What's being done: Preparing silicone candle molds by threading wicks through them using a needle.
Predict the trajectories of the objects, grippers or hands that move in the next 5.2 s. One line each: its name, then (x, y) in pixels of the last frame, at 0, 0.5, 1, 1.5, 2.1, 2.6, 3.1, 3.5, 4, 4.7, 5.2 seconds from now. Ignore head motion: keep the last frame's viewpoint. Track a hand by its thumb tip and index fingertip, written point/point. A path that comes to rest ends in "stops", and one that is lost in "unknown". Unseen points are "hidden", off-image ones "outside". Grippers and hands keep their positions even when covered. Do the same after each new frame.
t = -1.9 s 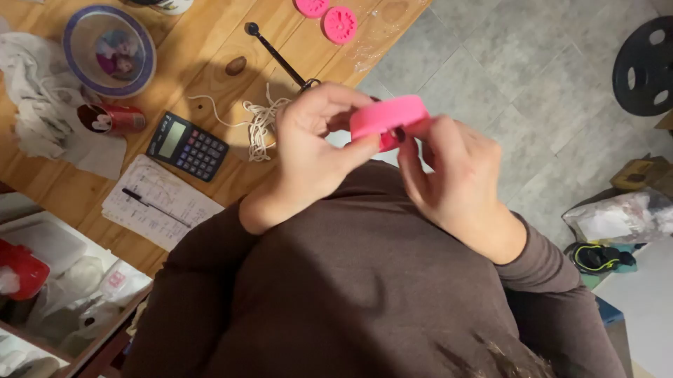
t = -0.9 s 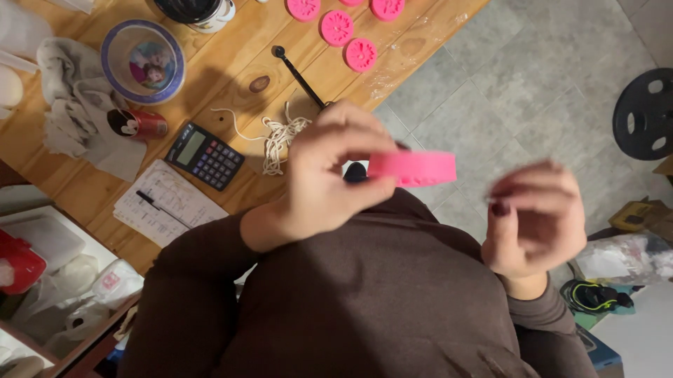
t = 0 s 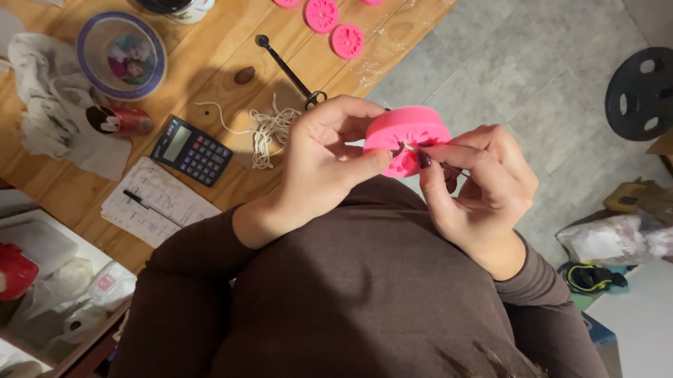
pink silicone flower mold: (407, 139) (406, 141) (406, 140) (411, 141) (407, 134) (420, 127) (418, 127) (418, 130) (407, 136) stops
thin metal needle: (416, 147) (418, 150) (425, 151) (425, 152) (425, 154) (427, 145) (422, 144) (420, 143) (404, 146) stops
short white wick piece: (408, 147) (411, 147) (419, 149) (419, 149) (419, 149) (437, 144) (434, 144) (427, 146) (415, 143) stops
left hand: (389, 155)/(385, 118) (384, 149)/(389, 122) (385, 148)/(391, 124) (389, 153)/(388, 127) (391, 146)/(385, 122) (401, 141)/(390, 118) (400, 139)/(400, 124) (399, 149)/(392, 126) (392, 154)/(375, 123) (394, 151)/(373, 121) (395, 159)/(375, 133)
right hand: (429, 155)/(435, 147) (429, 159)/(433, 149) (426, 148)/(437, 146) (419, 161)/(431, 157) (447, 167)/(445, 158) (431, 165)/(438, 156) (433, 162)/(438, 159) (431, 161)/(432, 157) (418, 162)/(419, 156) (421, 167)/(424, 162) (422, 157)/(423, 154)

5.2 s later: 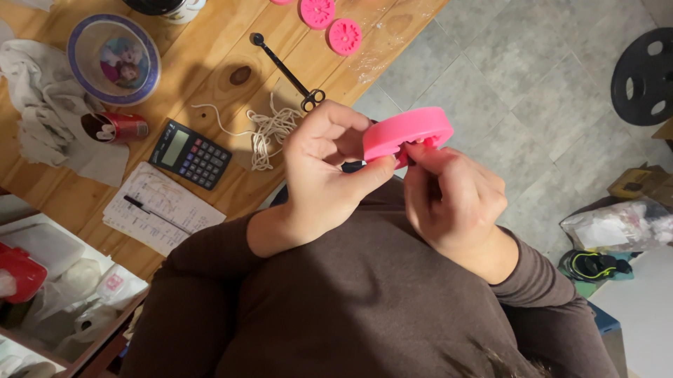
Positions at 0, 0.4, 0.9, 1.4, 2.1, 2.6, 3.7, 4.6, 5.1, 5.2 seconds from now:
left hand: (392, 157)/(370, 130) (386, 148)/(363, 121) (391, 149)/(366, 123) (387, 162)/(364, 128) (391, 154)/(368, 123) (389, 164)/(368, 133) (383, 151)/(365, 115) (386, 154)/(366, 118) (388, 161)/(369, 131) (385, 157)/(368, 130)
right hand: (420, 154)/(420, 151) (415, 160)/(414, 156) (418, 159)/(422, 156) (414, 164)/(416, 161) (418, 160)/(424, 157) (422, 151)/(425, 150) (422, 155)/(424, 151) (422, 159)/(423, 156) (417, 140)/(420, 138) (410, 134)/(417, 133)

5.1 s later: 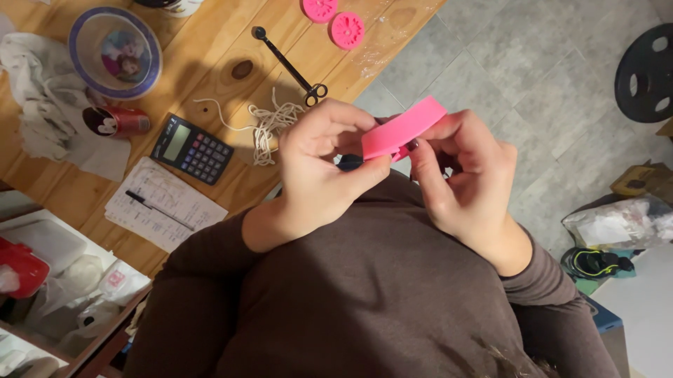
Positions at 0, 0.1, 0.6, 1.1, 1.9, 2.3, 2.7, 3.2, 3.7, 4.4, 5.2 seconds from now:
pink silicone flower mold: (404, 130) (405, 129) (446, 183) (448, 188) (449, 197) (457, 197) (452, 191) (450, 190) (444, 172) (427, 124) (420, 130)
short white wick piece: hidden hidden hidden hidden hidden hidden hidden hidden hidden (429, 134) (409, 106)
left hand: (389, 157)/(370, 126) (386, 153)/(370, 125) (416, 206)/(412, 216) (422, 231)/(426, 214) (434, 231)/(430, 191) (431, 233)/(434, 197) (414, 210)/(428, 190) (419, 205)/(415, 175) (397, 185)/(417, 146) (370, 143)/(402, 123) (404, 184)/(407, 130)
right hand: (418, 135)/(421, 133) (412, 129)/(418, 128) (442, 201)/(459, 167) (456, 204)/(462, 166) (442, 221)/(467, 186) (449, 210)/(458, 170) (458, 198)/(460, 151) (452, 197)/(458, 155) (454, 182)/(458, 165) (447, 149)/(451, 147) (435, 145)/(444, 144)

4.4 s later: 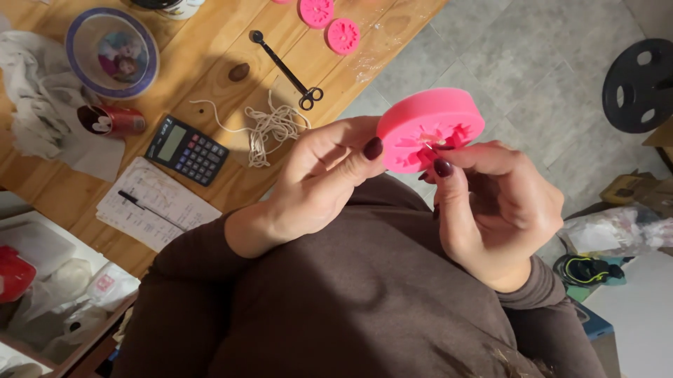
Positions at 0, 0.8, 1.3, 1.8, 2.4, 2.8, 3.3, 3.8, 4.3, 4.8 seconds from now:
pink silicone flower mold: (429, 129) (422, 136) (395, 102) (401, 88) (410, 89) (411, 87) (405, 125) (396, 132) stops
short white wick piece: (431, 140) (411, 112) (400, 98) (403, 85) (417, 94) (426, 101) (430, 120) (428, 124) (415, 152) hidden
left hand: (373, 148)/(404, 129) (406, 188)/(410, 136) (371, 112)/(386, 102) (384, 115)/(401, 101) (391, 121)/(408, 104) (388, 110)/(400, 97) (377, 138)/(414, 116) (380, 166)/(399, 127) (400, 183)/(393, 155) (401, 168)/(399, 149)
right hand: (448, 154)/(452, 153) (437, 150)/(446, 149) (432, 112)/(436, 96) (408, 105)/(414, 88) (411, 100)/(422, 94) (426, 117)/(434, 112) (432, 133)/(438, 136) (433, 136)/(435, 138) (421, 164)/(427, 162) (410, 165)/(417, 158)

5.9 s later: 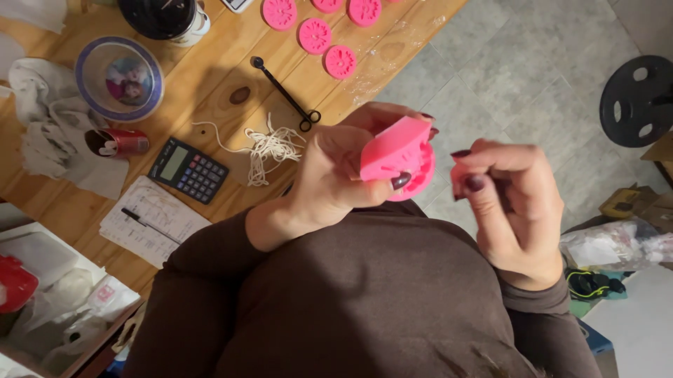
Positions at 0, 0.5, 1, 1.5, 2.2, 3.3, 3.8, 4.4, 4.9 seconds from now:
pink silicone flower mold: (399, 158) (405, 183) (404, 182) (403, 171) (403, 155) (399, 144) (380, 131) (363, 121) (326, 129)
thin metal needle: hidden (424, 200) (421, 194) (418, 188) (418, 170) hidden hidden hidden hidden
short white wick piece: hidden hidden hidden (433, 192) (427, 170) (442, 169) (402, 143) (383, 129) hidden
left hand: (391, 189)/(390, 180) (396, 208)/(383, 210) (397, 209)/(383, 210) (398, 201)/(388, 191) (392, 176)/(386, 173) (387, 159)/(385, 152) (391, 156)/(398, 125) (376, 142)/(377, 130) (341, 154)/(345, 144)
right hand: (470, 173)/(472, 160) (440, 188)/(446, 189) (438, 187)/(445, 187) (434, 192)/(435, 185) (435, 176)/(436, 180) (440, 169)/(438, 163) (411, 140)/(409, 139) (385, 141)/(387, 117) (362, 136)/(364, 131)

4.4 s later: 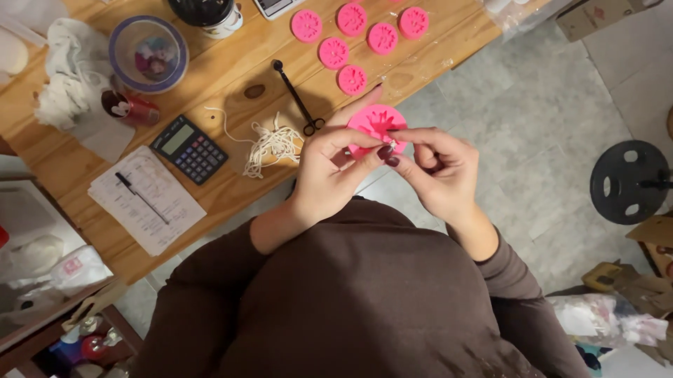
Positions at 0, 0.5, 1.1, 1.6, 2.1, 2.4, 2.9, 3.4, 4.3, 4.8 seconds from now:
pink silicone flower mold: (376, 131) (342, 130) (327, 144) (327, 153) (309, 149) (309, 146) (322, 157) (315, 154) (287, 142) (289, 129)
thin metal needle: hidden hidden hidden hidden hidden hidden (421, 207) (457, 175) (366, 153) (334, 145)
left hand: (385, 153)/(387, 143) (351, 156)/(356, 148) (335, 170)/(336, 154) (332, 179)/(330, 168) (317, 155)/(310, 124) (297, 133)/(313, 122) (285, 158)/(302, 139) (274, 149)/(332, 142) (323, 150)/(304, 111) (324, 145)/(309, 119)
right hand: (392, 156)/(398, 135) (372, 147)/(374, 142) (353, 169)/(359, 164) (360, 170)/(363, 169) (396, 175)/(396, 173) (356, 193)/(360, 198) (399, 201)/(403, 190) (436, 187)/(433, 186) (330, 151)/(332, 139) (333, 153)/(337, 137)

